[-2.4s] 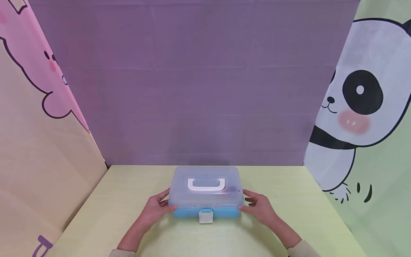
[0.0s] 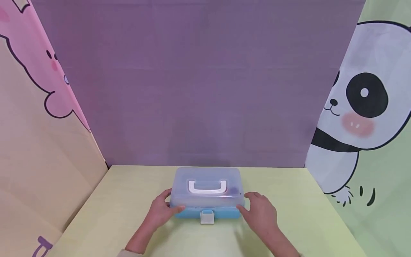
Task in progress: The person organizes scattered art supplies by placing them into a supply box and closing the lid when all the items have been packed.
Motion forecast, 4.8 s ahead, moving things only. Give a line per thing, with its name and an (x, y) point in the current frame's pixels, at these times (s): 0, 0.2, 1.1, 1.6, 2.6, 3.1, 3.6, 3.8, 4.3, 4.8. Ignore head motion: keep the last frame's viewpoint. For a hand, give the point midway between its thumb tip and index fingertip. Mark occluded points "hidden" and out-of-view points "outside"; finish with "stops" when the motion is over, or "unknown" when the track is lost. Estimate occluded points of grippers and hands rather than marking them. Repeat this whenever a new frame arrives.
right hand: (232, 202) (216, 217) (203, 223) (201, 225) (203, 211) (203, 210) stops

